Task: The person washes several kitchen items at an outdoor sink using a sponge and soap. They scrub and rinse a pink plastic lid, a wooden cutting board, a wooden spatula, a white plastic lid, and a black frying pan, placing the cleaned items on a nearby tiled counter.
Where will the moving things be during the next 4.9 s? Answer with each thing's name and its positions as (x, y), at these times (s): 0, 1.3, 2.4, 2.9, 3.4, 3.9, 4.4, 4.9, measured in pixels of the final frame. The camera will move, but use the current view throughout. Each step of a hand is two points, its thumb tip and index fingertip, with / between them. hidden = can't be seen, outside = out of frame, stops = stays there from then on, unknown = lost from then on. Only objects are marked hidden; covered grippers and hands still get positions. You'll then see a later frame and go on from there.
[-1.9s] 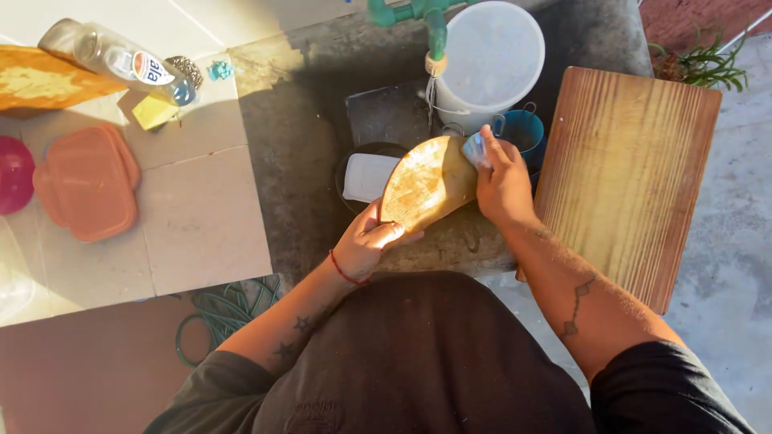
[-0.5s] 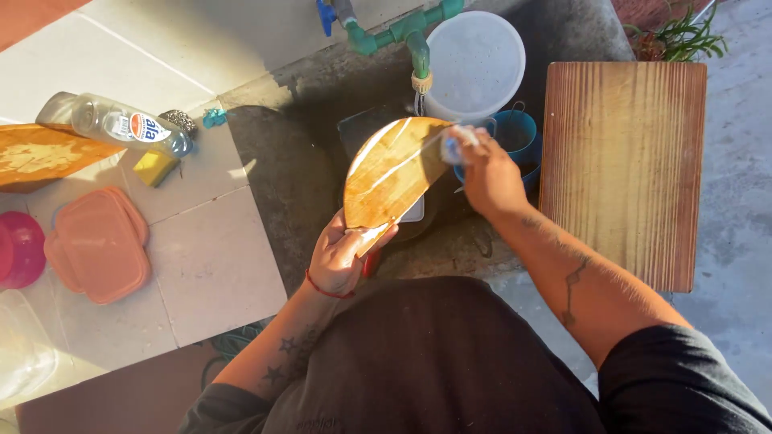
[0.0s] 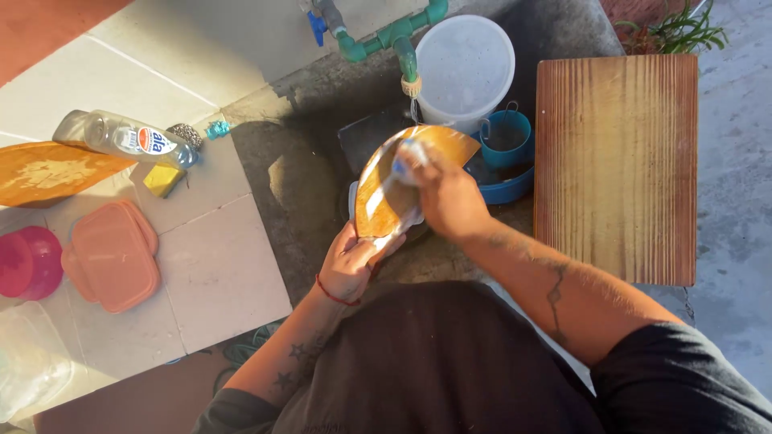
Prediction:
half-round wooden board: (401, 175) (407, 153) (466, 81) (381, 127) (384, 159) (424, 156) (382, 189) (384, 181)
blue sponge: (409, 162) (509, 175) (609, 231) (582, 225) (556, 237) (404, 207) (388, 168) (380, 164)
left hand: (381, 238)/(383, 214) (377, 198)/(374, 178) (412, 106)/(416, 112) (340, 157)/(340, 157) (361, 211)/(362, 189) (375, 193)/(386, 187) (347, 217)/(358, 207) (372, 225)/(371, 211)
right hand: (428, 179)/(406, 158) (525, 186)/(513, 152) (616, 234)/(621, 215) (590, 230)/(587, 210) (551, 240)/(552, 216) (393, 234)/(408, 185) (396, 180)/(401, 158) (390, 179)/(394, 151)

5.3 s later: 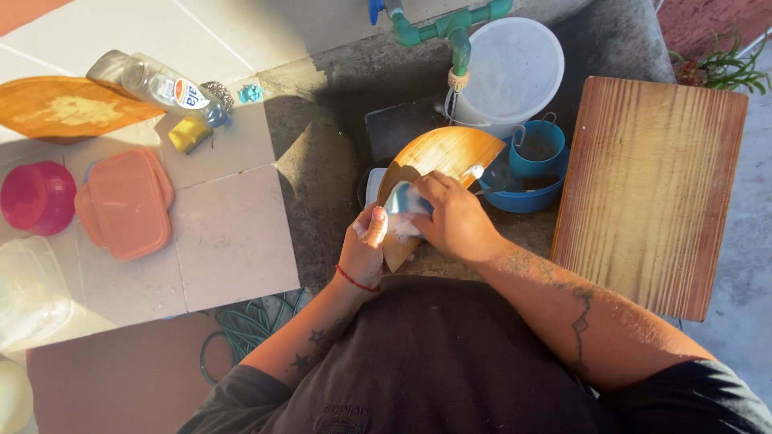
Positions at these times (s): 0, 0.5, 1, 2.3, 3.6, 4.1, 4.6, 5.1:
half-round wooden board: (432, 171) (425, 151) (484, 87) (408, 151) (188, 194) (85, 146) (110, 134) (125, 136)
blue sponge: (408, 204) (578, 229) (701, 336) (712, 313) (571, 262) (512, 264) (478, 262) (467, 257)
left hand: (390, 210)/(399, 204) (393, 169)/(395, 168) (433, 115)/(434, 113) (387, 164)/(388, 152) (162, 272)/(141, 261) (19, 178)/(13, 191) (46, 145)/(60, 134) (56, 156)/(61, 149)
right hand: (410, 218)/(416, 186) (573, 216)/(580, 221) (714, 331)/(715, 324) (717, 308)/(720, 300) (571, 254)/(579, 247) (508, 259)/(519, 255) (486, 234)/(495, 232) (460, 251)/(474, 247)

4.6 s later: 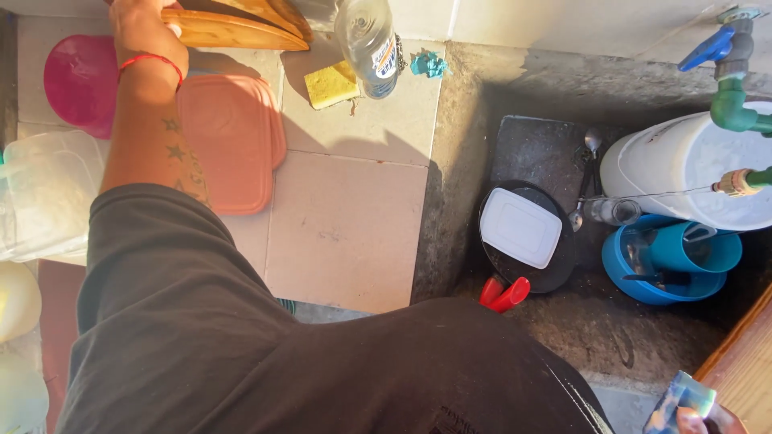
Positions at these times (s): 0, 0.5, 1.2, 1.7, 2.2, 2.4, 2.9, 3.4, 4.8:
half-round wooden board: (229, 30) (233, 28) (257, 44) stops
blue sponge: (682, 404) (661, 385) (662, 395) outside outside outside (645, 332) (657, 359) (648, 408)
white plastic lid: (520, 228) (520, 228) (520, 228) (516, 219) (519, 191) (559, 197) (576, 245) (584, 269) (625, 291)
left hand: (157, 29)/(178, 17) (150, 35)/(158, 27) (361, 142)/(348, 144) (527, 228)/(509, 237) (526, 194)/(512, 198) (562, 229)/(559, 219) (580, 334)/(588, 287) (591, 380)/(597, 346) (603, 404)/(636, 360)
right hand: (719, 388)/(715, 380) (661, 380)/(667, 374) (668, 397)/(674, 380) outside outside outside (620, 355)/(674, 320) (698, 359)/(720, 337) (631, 416)/(663, 413)

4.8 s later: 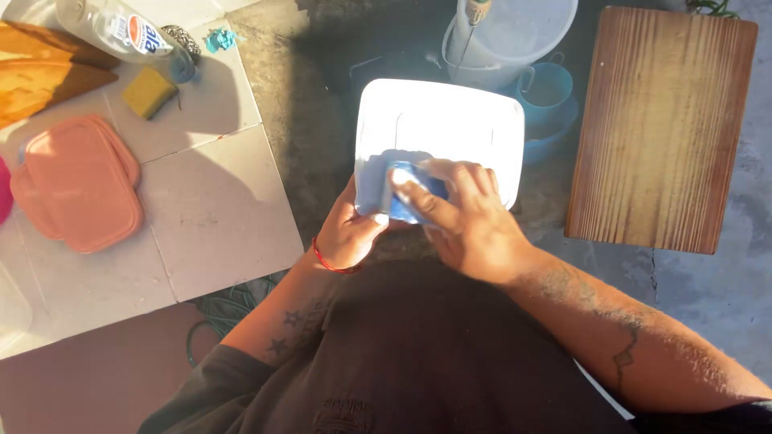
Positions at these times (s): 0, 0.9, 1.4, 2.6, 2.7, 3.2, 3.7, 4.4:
blue sponge: (413, 193) (473, 179) (690, 289) (737, 268) (721, 245) (574, 152) (474, 138) (431, 155)
white plastic lid: (439, 142) (477, 132) (452, 42) (518, 59) (519, 73) (490, 108) (381, 101) (411, 98)
left hand: (390, 212)/(398, 164) (431, 176)/(430, 139) (420, 81)/(415, 68) (482, 81)/(470, 63) (480, 106)/(464, 83) (457, 169)/(445, 144) (375, 167)/(379, 144) (406, 165)/(421, 161)
right hand: (425, 215)/(400, 181) (476, 206)/(468, 160) (696, 297)/(704, 263) (737, 276)/(746, 243) (718, 258)/(730, 223) (579, 149)/(581, 124) (461, 152)/(478, 104) (425, 167)/(448, 159)

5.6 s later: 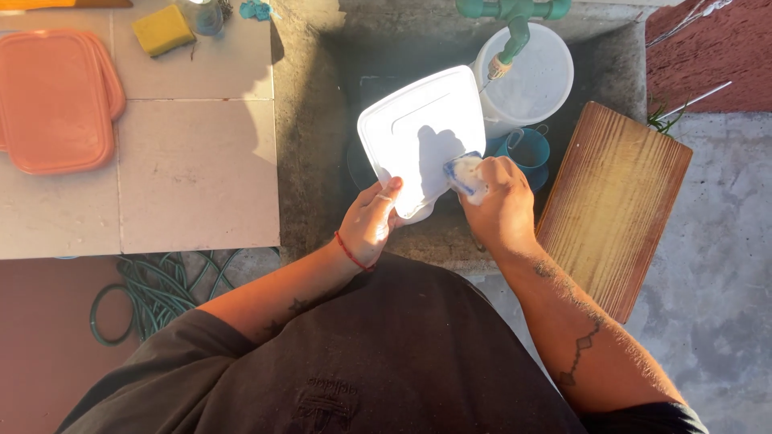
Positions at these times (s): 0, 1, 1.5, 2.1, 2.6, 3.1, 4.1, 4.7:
blue sponge: (466, 176) (454, 147) (543, 230) (649, 348) (663, 317) (629, 299) (562, 296) (504, 258)
white plastic lid: (422, 139) (441, 201) (421, 137) (499, 65) (508, 105) (450, 97) (398, 138) (130, 123)
left hand: (400, 176)/(420, 180) (423, 224)/(424, 220) (398, 168)/(394, 158) (465, 99)/(463, 88) (459, 99)/(459, 105) (409, 115)/(411, 114) (339, 123)/(336, 94) (63, 158)/(70, 157)
right hand: (466, 182)/(481, 183) (460, 164)/(470, 140) (535, 238)/(559, 224) (637, 346)/(658, 340) (651, 319)/(671, 312) (616, 305)/(635, 293) (549, 304)/(570, 287) (491, 260)/(515, 246)

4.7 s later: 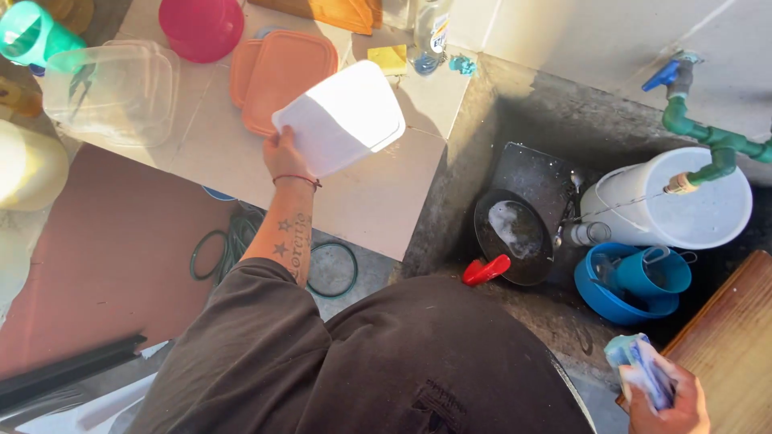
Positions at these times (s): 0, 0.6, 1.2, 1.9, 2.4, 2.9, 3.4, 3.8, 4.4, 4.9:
blue sponge: (639, 369) (638, 364) (687, 424) (664, 381) (629, 389) (617, 384) (611, 383) (625, 400) stops
white plastic lid: (339, 118) (289, 69) (381, 143) (407, 193) (382, 126) (281, 79) stops
clear dish soap bottle: (432, 31) (432, 31) (432, 31) (432, 31) (432, 31) (432, 31) (401, 105) (450, 44) (451, 41) (461, 40)
left hand: (286, 127)/(288, 128) (304, 88)/(302, 86) (422, 129)/(419, 136) (412, 204)/(370, 167) (350, 119)/(363, 115) (269, 108)/(256, 119) (393, 122)/(384, 86) (454, 31)/(434, 5) (443, 22)/outside (461, 22)/outside
right hand: (622, 364)/(656, 362) (619, 367)/(649, 353) (668, 426)/(696, 416) (646, 385)/(671, 369) (612, 392)/(639, 379) (598, 387)/(630, 377) (591, 388)/(622, 375) (606, 404)/(635, 390) (598, 400)/(625, 387) (600, 406)/(630, 393)

